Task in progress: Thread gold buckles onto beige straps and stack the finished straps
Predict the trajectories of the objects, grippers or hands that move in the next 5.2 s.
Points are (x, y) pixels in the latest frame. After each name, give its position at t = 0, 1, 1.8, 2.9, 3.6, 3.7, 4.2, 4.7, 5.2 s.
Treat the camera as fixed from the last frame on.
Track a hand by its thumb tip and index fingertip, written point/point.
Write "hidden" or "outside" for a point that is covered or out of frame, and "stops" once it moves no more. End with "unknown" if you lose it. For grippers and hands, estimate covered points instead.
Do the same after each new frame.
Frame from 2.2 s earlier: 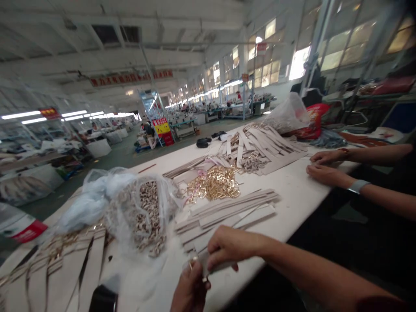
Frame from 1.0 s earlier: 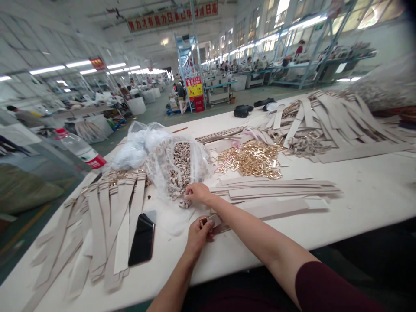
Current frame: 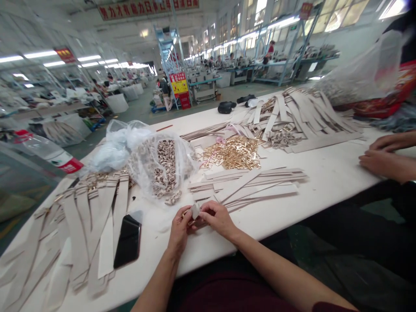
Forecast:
beige strap with gold buckle: (229, 192) (243, 194) (247, 191) (246, 185) (245, 187) (246, 186) (241, 198) (245, 200) (252, 212)
small beige keeper loop: (197, 211) (205, 217) (209, 211) (213, 210) (214, 211) (214, 209) hidden hidden hidden
left hand: (193, 212)/(192, 208) (202, 217)/(205, 215) (204, 210)/(203, 207) (207, 210)/(207, 207) (213, 213)/(210, 206) (214, 213)/(211, 206) (210, 214)/(212, 210) (214, 212)/(212, 218) (215, 219)/(216, 212)
right hand: (201, 214)/(203, 215) (206, 212)/(198, 210) (212, 205)/(213, 209) (218, 208)/(219, 212) (217, 210)/(218, 215) (217, 210)/(218, 215) unknown

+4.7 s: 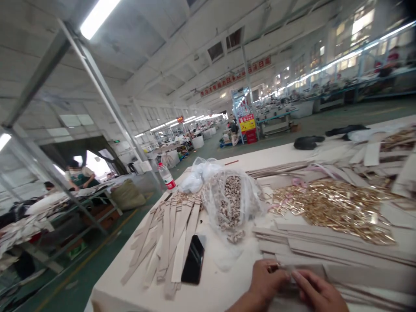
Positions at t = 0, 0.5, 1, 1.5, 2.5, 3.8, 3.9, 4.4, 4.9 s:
beige strap with gold buckle: (348, 279) (360, 301) outside outside outside outside outside outside outside
left hand: (288, 270)/(284, 278) (289, 276)/(291, 269) (283, 301)/(280, 292) outside outside outside outside outside outside
right hand: (292, 273)/(290, 278) outside/(336, 273) outside outside outside outside outside outside outside

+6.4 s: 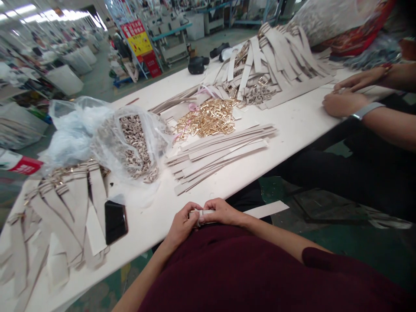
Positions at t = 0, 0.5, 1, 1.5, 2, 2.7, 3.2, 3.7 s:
beige strap with gold buckle: (242, 214) (241, 215) (240, 213) (243, 213) (244, 214) (234, 220) (145, 223) (35, 240)
small beige keeper loop: (202, 217) (202, 217) (202, 217) (202, 217) (203, 218) (196, 210) (82, 210) hidden
left hand: (199, 213)/(201, 211) (193, 214)/(197, 213) (195, 223)/(198, 208) (195, 216)/(196, 211) (196, 216)/(197, 210) (193, 218)/(192, 202) (85, 212)/(98, 205) (28, 194)/(25, 194)
right hand: (199, 221)/(208, 217) (201, 222)/(207, 220) (203, 215)/(208, 214) (202, 220)/(207, 219) (205, 220)/(210, 219) (202, 208)/(209, 212) (178, 213)/(178, 207) (183, 210)/(183, 209)

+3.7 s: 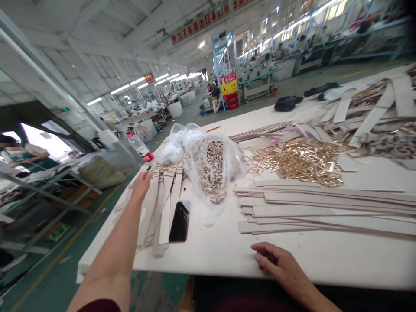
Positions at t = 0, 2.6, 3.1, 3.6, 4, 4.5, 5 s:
beige strap with gold buckle: (146, 206) (144, 183) (144, 183) hidden hidden hidden hidden
beige strap: hidden hidden hidden hidden hidden (313, 182) (354, 207)
left hand: (154, 175)/(152, 174) (145, 191)/(141, 192) (147, 188)/(144, 187) (166, 185)/(160, 178) (260, 196)/(261, 196) (269, 178)/(268, 174) (267, 206)/(277, 205)

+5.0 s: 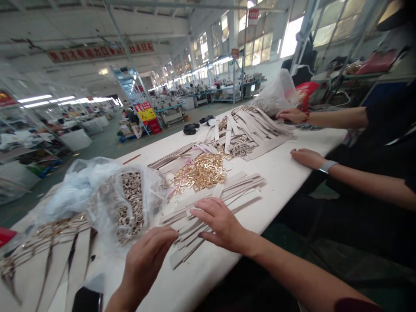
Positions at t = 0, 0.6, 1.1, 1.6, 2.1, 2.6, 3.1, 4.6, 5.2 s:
beige strap: (218, 211) (215, 295) (222, 302) (223, 265) (217, 271) (226, 266) (233, 262) (230, 242) (232, 242)
small beige keeper loop: hidden hidden hidden (123, 243) (148, 248) (172, 248) (193, 247) hidden hidden
left hand: (168, 244)/(174, 238) (190, 286)/(187, 255) (189, 272)/(190, 275) (125, 244)/(124, 246) (151, 244)/(149, 248) unknown
right hand: (203, 233)/(197, 218) (194, 280)/(197, 287) (186, 295)/(187, 291) (194, 255)/(195, 262) (188, 259)/(190, 270) unknown

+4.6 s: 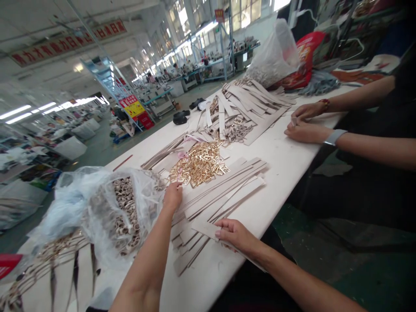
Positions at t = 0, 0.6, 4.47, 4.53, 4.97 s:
beige strap: (234, 245) (235, 246) hidden hidden (213, 289)
gold buckle: (179, 186) (178, 192) hidden hidden (184, 301)
right hand: (215, 234)/(213, 231) (218, 230)/(215, 227) (271, 182)/(269, 184) (247, 209)/(245, 213) outside/(213, 303)

